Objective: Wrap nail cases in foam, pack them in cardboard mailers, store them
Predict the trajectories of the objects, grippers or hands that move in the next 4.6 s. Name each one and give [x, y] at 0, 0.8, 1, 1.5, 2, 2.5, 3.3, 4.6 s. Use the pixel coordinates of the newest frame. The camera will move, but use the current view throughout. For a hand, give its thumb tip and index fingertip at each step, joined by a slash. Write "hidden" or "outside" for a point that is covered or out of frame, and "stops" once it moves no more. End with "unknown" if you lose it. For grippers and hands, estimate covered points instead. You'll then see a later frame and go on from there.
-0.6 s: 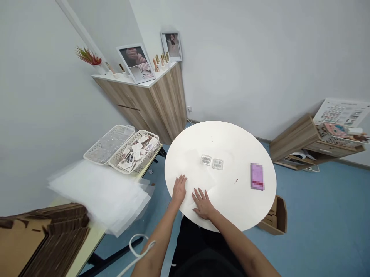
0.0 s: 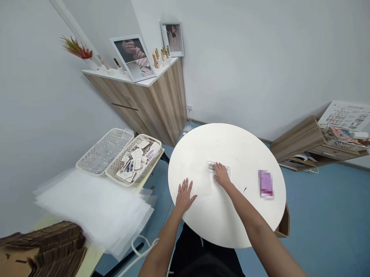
clear nail case with dark nails: [212, 167] [210, 170] [207, 186] [206, 191] [206, 191] [206, 191] [205, 191] hidden
white foam sheet: [200, 187] [200, 187] [200, 187] [205, 186] [206, 185] [205, 182] [207, 181] [208, 183]
left hand: [196, 195]/[193, 182] [201, 196]/[200, 184] [204, 201]/[201, 187] [194, 200]/[199, 197] [196, 198]/[197, 199] [202, 201]/[209, 195] [200, 196]/[207, 190] [203, 200]/[207, 188]
right hand: [216, 175]/[213, 166] [213, 175]/[213, 163] [211, 191]/[208, 178] [211, 199]/[209, 192] [215, 199]/[214, 200] [214, 192]/[214, 193] [210, 196]/[206, 191] [206, 201]/[204, 188]

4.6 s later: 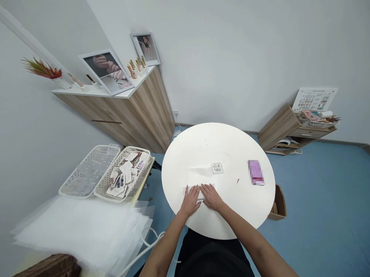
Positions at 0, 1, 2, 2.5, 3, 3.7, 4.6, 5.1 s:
white foam sheet: [200, 182] [196, 181] [194, 184] [194, 183] [199, 181] [198, 173] [195, 166] [196, 161]
left hand: [200, 200]/[202, 188] [197, 194]/[201, 182] [191, 198]/[191, 188] [191, 185]/[191, 186] [202, 194]/[204, 187] [197, 175]/[199, 170] [197, 182]/[199, 171] [194, 174]/[199, 165]
right hand: [203, 200]/[199, 188] [204, 181]/[205, 175] [203, 197]/[198, 184] [204, 198]/[197, 184] [208, 194]/[202, 180] [201, 175]/[199, 173] [200, 172]/[196, 167] [202, 172]/[196, 163]

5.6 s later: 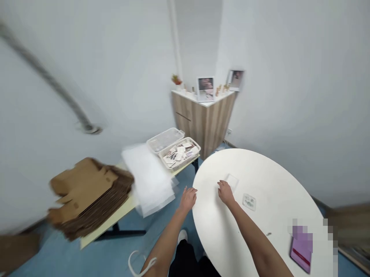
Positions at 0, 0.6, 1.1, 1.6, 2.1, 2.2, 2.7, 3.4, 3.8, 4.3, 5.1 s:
clear nail case with greenish nails: [249, 202] [249, 202] [249, 202] [249, 202] [249, 202] [249, 202] [249, 202] [247, 199] [246, 203] [219, 211] [221, 211]
white foam sheet: hidden [151, 195] [147, 196] [153, 186] [221, 202] [222, 204] [223, 211] [224, 204] stops
left hand: [194, 194]/[199, 191] [141, 204]/[144, 196] [140, 190]/[141, 192] [161, 189]/[169, 182] [214, 206]/[219, 210] [216, 209]/[219, 213] [208, 209]/[216, 199] unknown
right hand: [221, 189]/[217, 183] [161, 193]/[159, 190] [151, 190]/[149, 182] [180, 182]/[172, 178] [243, 217]/[235, 212] [243, 225]/[236, 220] [225, 230]/[224, 223] [248, 206]/[249, 194] [245, 209]/[249, 199] [219, 218]/[220, 205] [229, 219]/[229, 223]

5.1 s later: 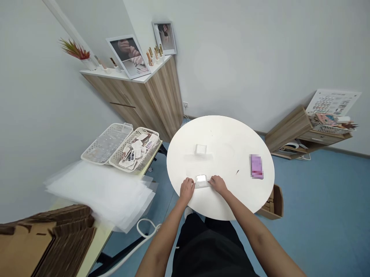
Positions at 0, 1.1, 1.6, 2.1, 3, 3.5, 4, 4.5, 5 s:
left hand: [194, 184]/[195, 184] [198, 186]/[204, 179] [199, 180]/[201, 177] [197, 174]/[197, 171] [198, 189]/[202, 178] [191, 183]/[187, 183] [198, 181]/[197, 176] [199, 187]/[204, 180] [198, 173]/[200, 168]
right hand: [210, 181]/[211, 184] [206, 185]/[202, 180] [207, 179]/[203, 177] [204, 175]/[203, 172] [205, 181]/[201, 174] [205, 190]/[199, 179] [205, 191]/[199, 179] [209, 185]/[202, 177] [201, 172]/[200, 170]

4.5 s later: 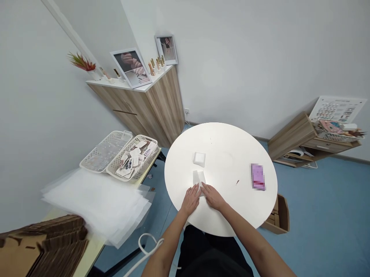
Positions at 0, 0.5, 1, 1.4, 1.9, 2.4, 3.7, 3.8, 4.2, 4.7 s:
white foam sheet: [199, 180] [197, 178] [195, 177] [210, 166] [218, 162] stops
brown cardboard mailer: [20, 255] [20, 255] [20, 255] [20, 255] [20, 255] [20, 255] [30, 261] [22, 264] [29, 241] [169, 172]
left hand: [197, 198]/[203, 190] [195, 183]/[198, 178] [190, 178]/[188, 171] [201, 176]/[201, 168] [191, 185]/[193, 179] [110, 254]/[114, 244] outside outside outside [144, 204]/[150, 197]
right hand: [208, 196]/[200, 187] [199, 181]/[199, 180] [196, 176]/[200, 175] [210, 165]/[213, 167] [219, 158]/[224, 154] [159, 183]/[159, 181] outside outside outside [169, 187]/[159, 185]

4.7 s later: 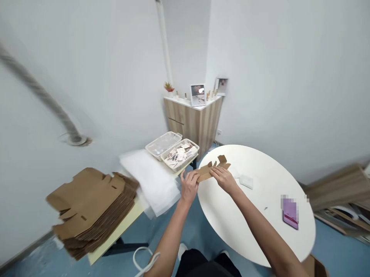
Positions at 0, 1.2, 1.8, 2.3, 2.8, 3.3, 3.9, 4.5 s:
brown cardboard mailer: [208, 169] [230, 200] [228, 200] [229, 199] [228, 197] [230, 199] [229, 201] [228, 201]
left hand: [196, 180]/[201, 177] [228, 213]/[230, 217] [228, 214]/[227, 217] [226, 216]/[232, 196] [226, 218]/[231, 200] [227, 216]/[234, 193] [228, 217]/[234, 198] [229, 218]/[233, 197]

